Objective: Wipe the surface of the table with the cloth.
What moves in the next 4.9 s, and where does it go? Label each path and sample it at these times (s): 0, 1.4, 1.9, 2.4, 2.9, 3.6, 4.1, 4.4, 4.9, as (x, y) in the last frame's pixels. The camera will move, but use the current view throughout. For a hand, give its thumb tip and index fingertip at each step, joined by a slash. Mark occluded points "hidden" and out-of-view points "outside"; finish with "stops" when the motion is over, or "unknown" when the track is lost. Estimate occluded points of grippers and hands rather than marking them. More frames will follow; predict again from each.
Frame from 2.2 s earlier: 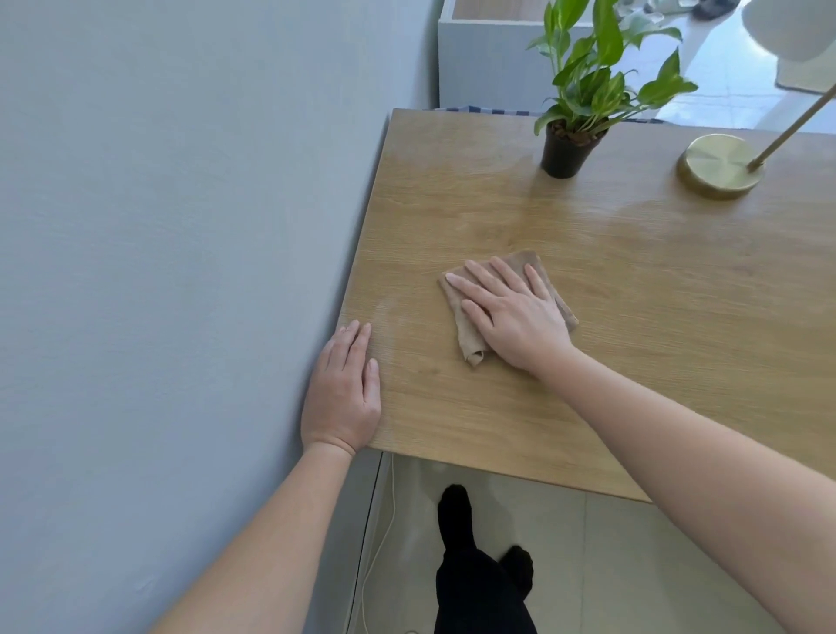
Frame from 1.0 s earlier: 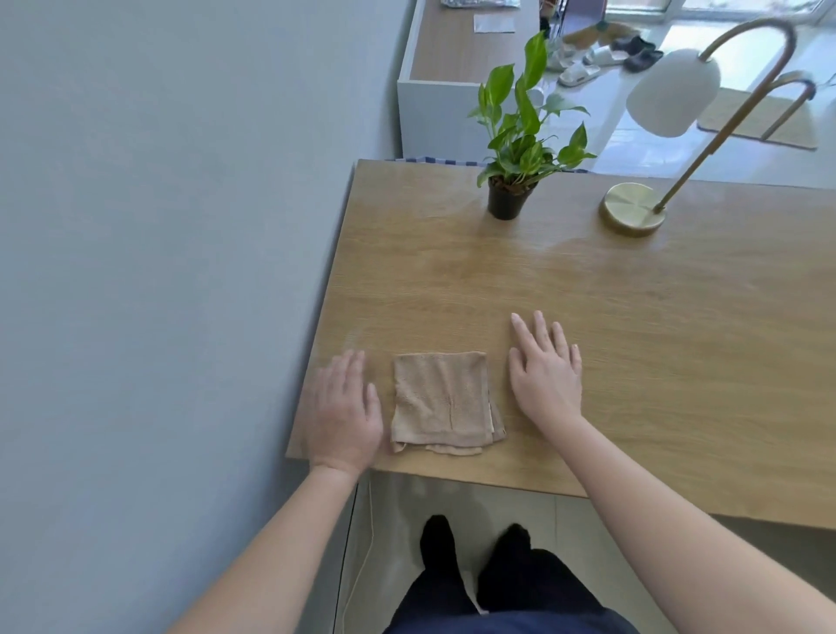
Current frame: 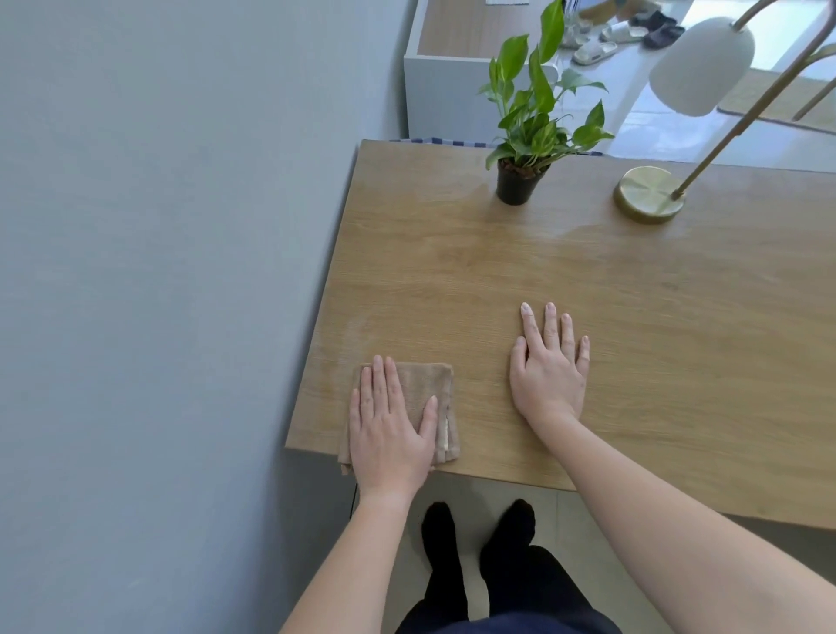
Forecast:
beige folded cloth: (402, 414) (361, 255) (360, 276) (359, 410) (358, 391) (377, 210) (388, 157) (390, 171) (416, 289)
left hand: (430, 400)/(381, 362) (383, 241)/(346, 218) (384, 269)/(350, 242) (394, 402)/(357, 366) (394, 379)/(352, 341) (401, 199)/(367, 177) (412, 144)/(379, 127) (415, 168)/(386, 148) (446, 286)/(409, 257)
right hand: (524, 339)/(532, 305) (459, 320)/(465, 284) (460, 321)/(465, 284) (461, 324)/(464, 289) (500, 318)/(495, 283) (503, 321)/(496, 283) (508, 320)/(496, 283) (508, 318)/(495, 283) (518, 313)/(516, 278)

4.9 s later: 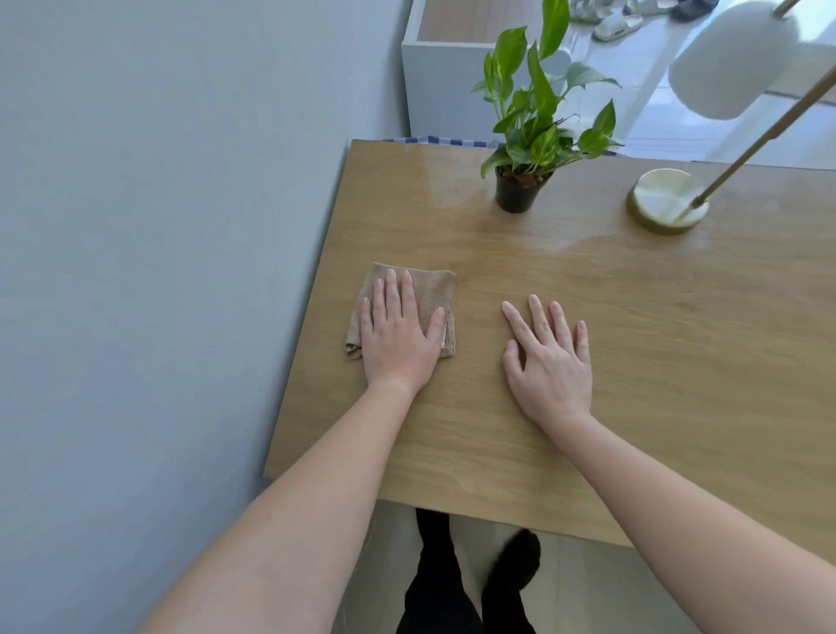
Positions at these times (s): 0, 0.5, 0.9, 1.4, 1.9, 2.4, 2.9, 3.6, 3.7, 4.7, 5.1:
beige folded cloth: (404, 311) (414, 346) (430, 244) (441, 156) (440, 161) (362, 246) (368, 328) (476, 268) (482, 263) (578, 248) (587, 210)
left hand: (436, 309)/(398, 276) (448, 342)/(405, 307) (463, 239)/(423, 214) (473, 152)/(439, 129) (470, 160)/(439, 135) (394, 248)/(362, 217) (401, 326)/(361, 295) (507, 262)/(465, 235) (513, 257)/(469, 231) (601, 251)/(581, 218) (607, 209)/(586, 179)
right hand: (514, 341)/(513, 300) (556, 345)/(558, 303) (556, 345)/(557, 302) (560, 347)/(558, 300) (566, 341)/(559, 301) (564, 342)/(555, 302) (571, 350)/(566, 310) (669, 351)/(671, 310) (670, 350)/(671, 307) (677, 328)/(677, 287) (678, 328)/(678, 287)

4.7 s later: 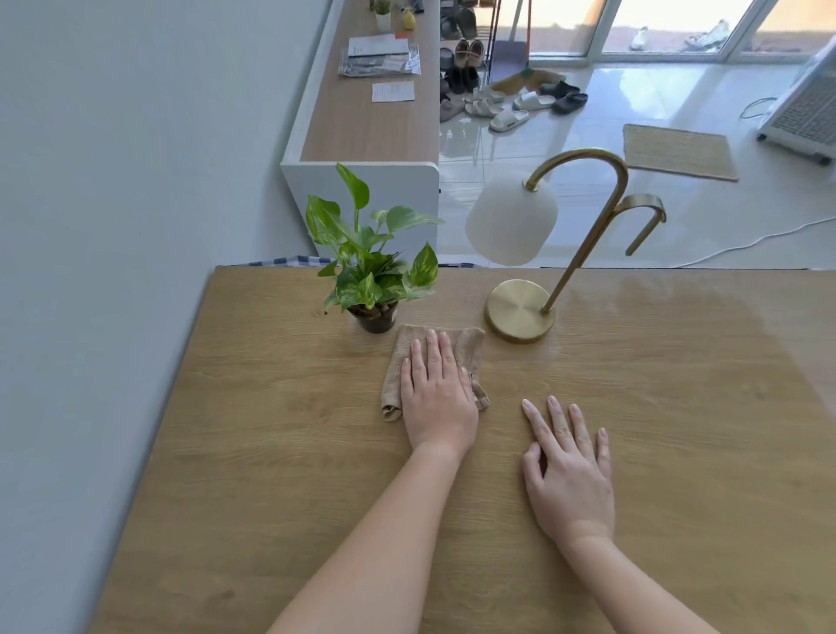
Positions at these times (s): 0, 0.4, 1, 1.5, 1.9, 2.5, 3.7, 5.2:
beige folded cloth: (435, 370) (443, 329) (448, 293) (444, 309) (439, 373) (435, 472) (367, 387) (617, 371)
left hand: (459, 370)/(438, 337) (463, 325)/(442, 296) (470, 284)/(448, 260) (468, 309)/(445, 281) (468, 375)/(441, 339) (403, 466)/(395, 431) (278, 437)/(261, 398) (513, 398)/(481, 362)
right hand: (535, 448)/(532, 402) (537, 448)/(534, 402) (538, 448)/(535, 401) (538, 447)/(535, 400) (539, 447)/(532, 400) (505, 445)/(511, 403) (323, 384)/(330, 348) (582, 363)/(578, 330)

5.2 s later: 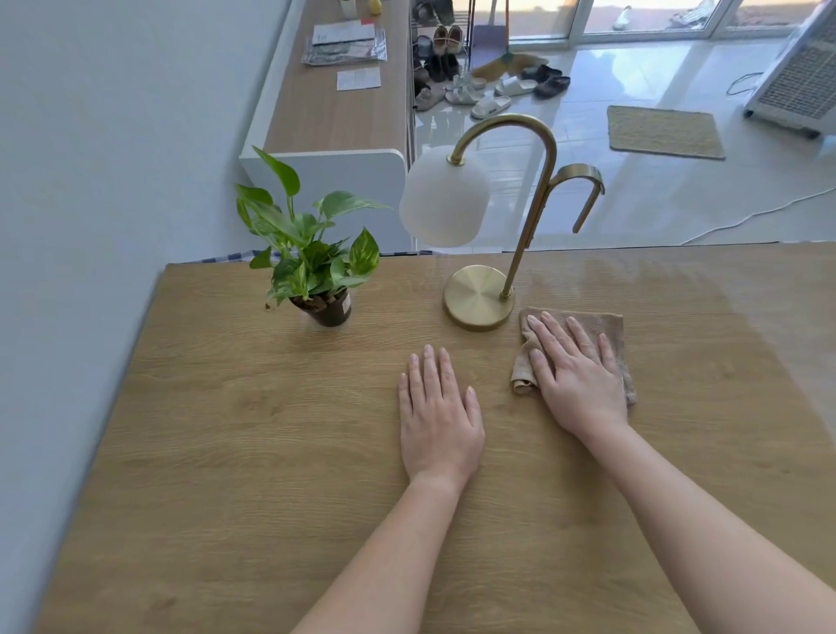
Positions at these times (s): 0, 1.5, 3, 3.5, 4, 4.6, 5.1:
beige folded cloth: (575, 356) (679, 297) (671, 338) (687, 282) (612, 274) (566, 300) (574, 400)
left hand: (467, 388)/(436, 353) (470, 388)/(439, 351) (493, 407)/(462, 365) (495, 405)/(464, 362) (499, 399)/(466, 357) (496, 400)/(462, 359) (397, 486)/(377, 436)
right hand: (538, 349)/(534, 315) (643, 285)/(649, 262) (633, 323)/(644, 296) (650, 269)/(658, 247) (580, 265)/(577, 239) (534, 301)/(522, 277) (530, 403)/(534, 363)

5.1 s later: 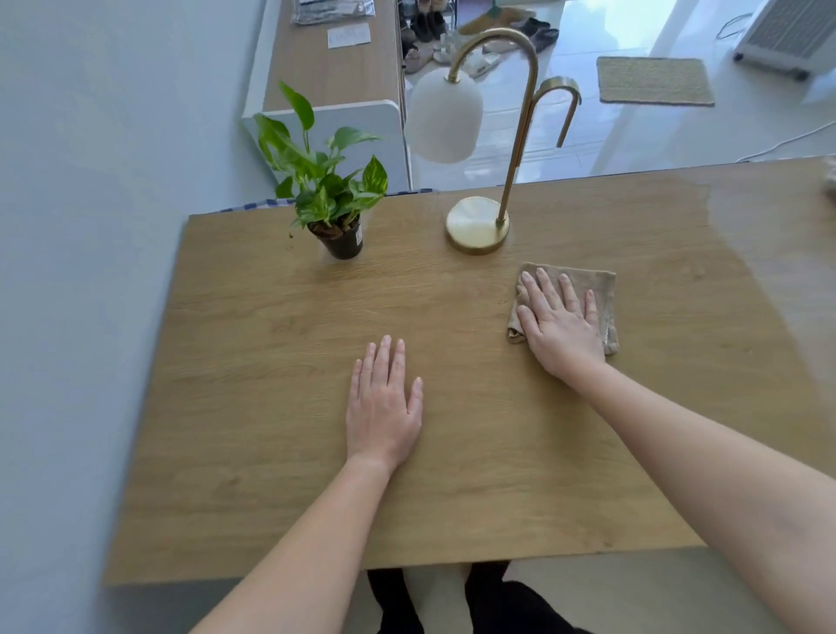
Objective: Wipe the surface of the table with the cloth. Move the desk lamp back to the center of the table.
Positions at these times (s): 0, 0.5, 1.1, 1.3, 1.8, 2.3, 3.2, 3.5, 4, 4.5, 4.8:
beige folded cloth: (564, 307) (440, 424) (416, 487) stops
brass desk lamp with white shade: (519, 146) (519, 146) (519, 146) (519, 146) (519, 146) (519, 146) (519, 138) (518, 141) (523, 193) (533, 267) (547, 284)
left hand: (415, 379)/(395, 342) (293, 469)/(274, 426) (292, 480)/(268, 432) (293, 480)/(268, 433) (291, 470)/(278, 432) (389, 364)/(377, 330) (473, 46)/(467, 26) (463, 49)/(468, 32) (457, 107)/(466, 87) (464, 200)/(472, 175) (476, 225)/(488, 198)
right hand: (526, 305)/(528, 274) (382, 440)/(390, 394) (348, 530)/(354, 464) (344, 535)/(354, 457) (363, 516)/(365, 457) (473, 374)/(472, 364) (502, 181)/(500, 185) (504, 183)/(503, 203) (508, 231)/(519, 254) (518, 299)/(529, 323) (529, 316)/(538, 339)

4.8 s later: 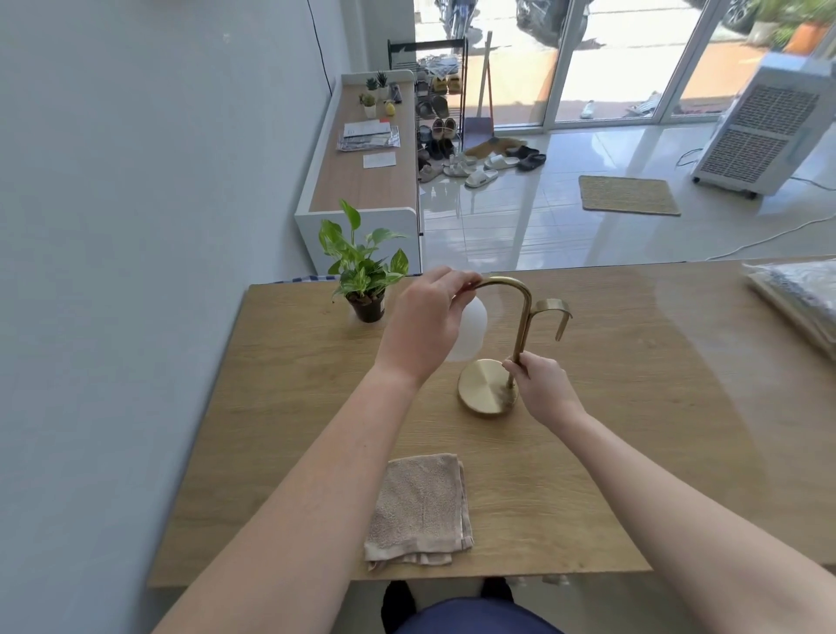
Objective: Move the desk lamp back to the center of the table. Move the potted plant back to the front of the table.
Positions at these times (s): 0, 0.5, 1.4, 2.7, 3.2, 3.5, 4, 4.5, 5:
green plant in black pot: (363, 268) (363, 268) (363, 268) (361, 269) (348, 276) (341, 297) (343, 337) (355, 351) (357, 352)
left hand: (467, 291)/(475, 276) (482, 301)/(491, 283) (309, 317)/(323, 323) (322, 282)/(341, 289) (294, 283)/(332, 300) (283, 308)/(325, 322) (294, 356)/(325, 361) (298, 363)/(328, 368) (360, 454)/(365, 449)
right hand: (510, 363)/(518, 382) (515, 368)/(516, 382) (423, 359)/(413, 360) (393, 288)/(378, 291) (382, 288)/(368, 303) (380, 312)/(363, 326) (380, 352)/(363, 364) (398, 372)/(378, 376) (441, 453)/(436, 452)

